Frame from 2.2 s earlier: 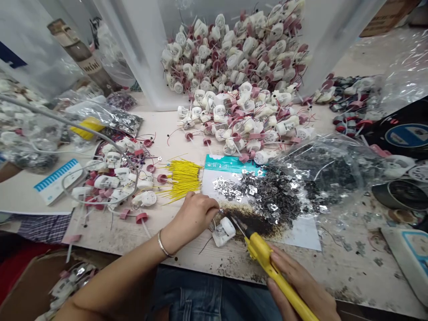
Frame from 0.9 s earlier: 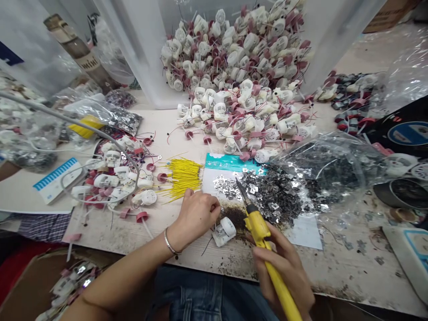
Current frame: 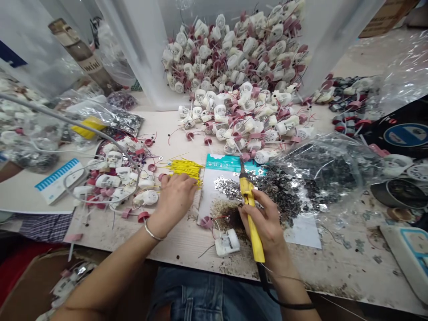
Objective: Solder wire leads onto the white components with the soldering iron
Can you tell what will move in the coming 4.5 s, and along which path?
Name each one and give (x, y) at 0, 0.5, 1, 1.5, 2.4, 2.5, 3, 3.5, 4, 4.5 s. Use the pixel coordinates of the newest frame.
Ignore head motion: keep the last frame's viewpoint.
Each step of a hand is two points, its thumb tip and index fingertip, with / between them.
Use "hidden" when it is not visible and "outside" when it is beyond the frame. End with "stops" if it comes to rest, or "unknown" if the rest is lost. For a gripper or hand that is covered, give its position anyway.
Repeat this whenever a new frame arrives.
yellow soldering iron: (251, 212) (280, 249) (283, 253) (277, 255) (265, 259) (264, 258) (261, 255) (270, 246) (247, 240) (256, 228)
white component with pink cap: (227, 243) (227, 243) (227, 243) (227, 243) (227, 243) (227, 243) (227, 243) (227, 243) (226, 244) (236, 227)
thin yellow wire lead: hidden (195, 174) (209, 189) (223, 205) hidden hidden hidden hidden (226, 209) (225, 215)
left hand: (198, 188)/(197, 190) (200, 182)/(203, 187) (237, 204)/(234, 210) (222, 204)/(221, 209) (221, 205)/(220, 212) (221, 205)/(219, 212) (222, 204)/(220, 212) (219, 208)/(217, 211) (220, 209)/(228, 207) (230, 233)/(230, 236)
right hand: (247, 215)/(239, 207) (271, 254)/(280, 249) (276, 264)/(295, 252) unknown

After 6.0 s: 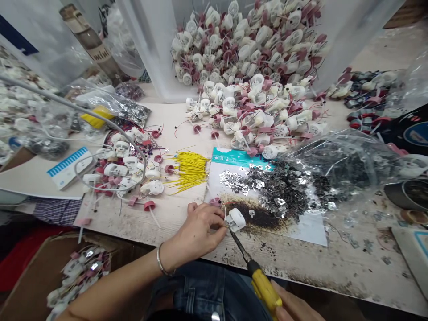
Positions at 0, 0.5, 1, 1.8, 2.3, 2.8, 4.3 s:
yellow soldering iron: hidden hidden (270, 244) (264, 219) (262, 217) (270, 221) (244, 237)
white component with pink cap: (235, 220) (235, 220) (235, 221) (108, 242) hidden hidden hidden
white component with pink cap: hidden hidden hidden hidden (192, 112) (189, 110) (223, 218)
left hand: (224, 229)/(227, 236) (225, 229)/(226, 237) (225, 229)/(227, 237) (109, 253)/(114, 238) (200, 149)/(202, 144) (196, 118)/(190, 109) (206, 239)/(208, 244)

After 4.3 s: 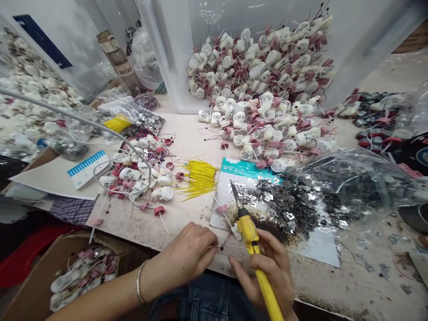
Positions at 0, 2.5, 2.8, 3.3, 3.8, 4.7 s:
yellow soldering iron: (254, 250) (294, 260) (262, 232) (267, 236) (269, 243) (274, 271)
white component with pink cap: (233, 228) (246, 227) (243, 227) (246, 230) (240, 229) (233, 241)
left hand: (215, 249)/(216, 254) (242, 241)/(236, 226) (230, 237)/(231, 240) (232, 227)/(232, 234) (232, 202)/(228, 210) (226, 215)/(224, 220)
right hand: (239, 252)/(245, 264) (280, 269)/(280, 276) (255, 233)/(257, 240) (257, 235)/(259, 242) (258, 244)/(261, 257) (281, 288)/(278, 275)

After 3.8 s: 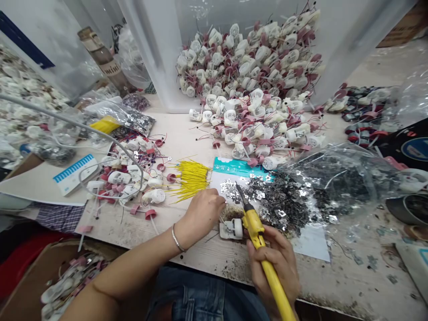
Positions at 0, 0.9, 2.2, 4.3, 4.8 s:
yellow soldering iron: (259, 243) (264, 270) hidden (290, 282) (298, 283)
white component with pink cap: (231, 229) (225, 241) (224, 245) (242, 254) (242, 254)
left hand: (223, 202)/(220, 210) (218, 215)/(217, 220) (215, 214)/(214, 224) (249, 216)/(245, 220) (247, 218)/(244, 222)
right hand: (249, 244)/(251, 257) (271, 286)/(268, 274) unknown

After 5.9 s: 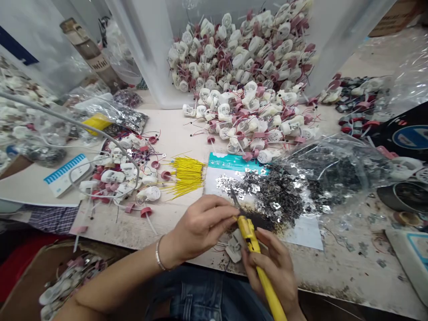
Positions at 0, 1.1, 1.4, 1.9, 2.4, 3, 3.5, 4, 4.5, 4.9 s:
yellow soldering iron: (253, 248) (265, 253) (263, 254) (261, 256) (259, 258) (256, 239) (257, 233) (265, 235) (271, 244) (272, 239)
white component with pink cap: (235, 246) (230, 232) (230, 231) (230, 232) (230, 232) (182, 235) hidden hidden hidden hidden
white component with pink cap: hidden hidden hidden hidden hidden hidden hidden hidden (210, 130) (227, 244)
left hand: (232, 220)/(241, 217) (222, 240)/(227, 244) (219, 238)/(224, 244) (217, 238)/(220, 250) (218, 238)/(223, 248) (175, 249)/(184, 219) (184, 212)/(185, 206) (205, 128)/(203, 128) (206, 136)/(205, 141) (208, 227)/(205, 239)
right hand: (251, 251)/(252, 260) (254, 264)/(259, 272) unknown

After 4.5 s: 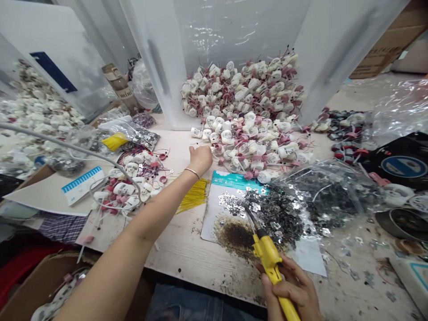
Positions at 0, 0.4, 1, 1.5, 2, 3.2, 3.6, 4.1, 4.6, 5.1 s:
yellow soldering iron: (272, 263) (272, 257) (255, 253) (250, 247) (259, 259) hidden hidden hidden (276, 277) (247, 263)
white component with pink cap: (215, 150) (229, 259) (219, 258) (227, 249) (230, 248) (230, 246) (230, 245) (232, 246) (231, 246) (218, 255)
left hand: (211, 155)/(210, 159) (211, 241)/(208, 254) (211, 272)/(211, 285) (208, 259)/(216, 268) (205, 251)/(205, 258) (219, 253)/(221, 258) (221, 254)/(223, 260) (222, 255)/(223, 261) (222, 252)/(220, 236) (214, 233)/(216, 238)
right hand: (264, 277)/(272, 292) (253, 272)/(270, 288) (242, 256)/(251, 266) (238, 249)/(247, 261) (249, 261)/(256, 276) unknown

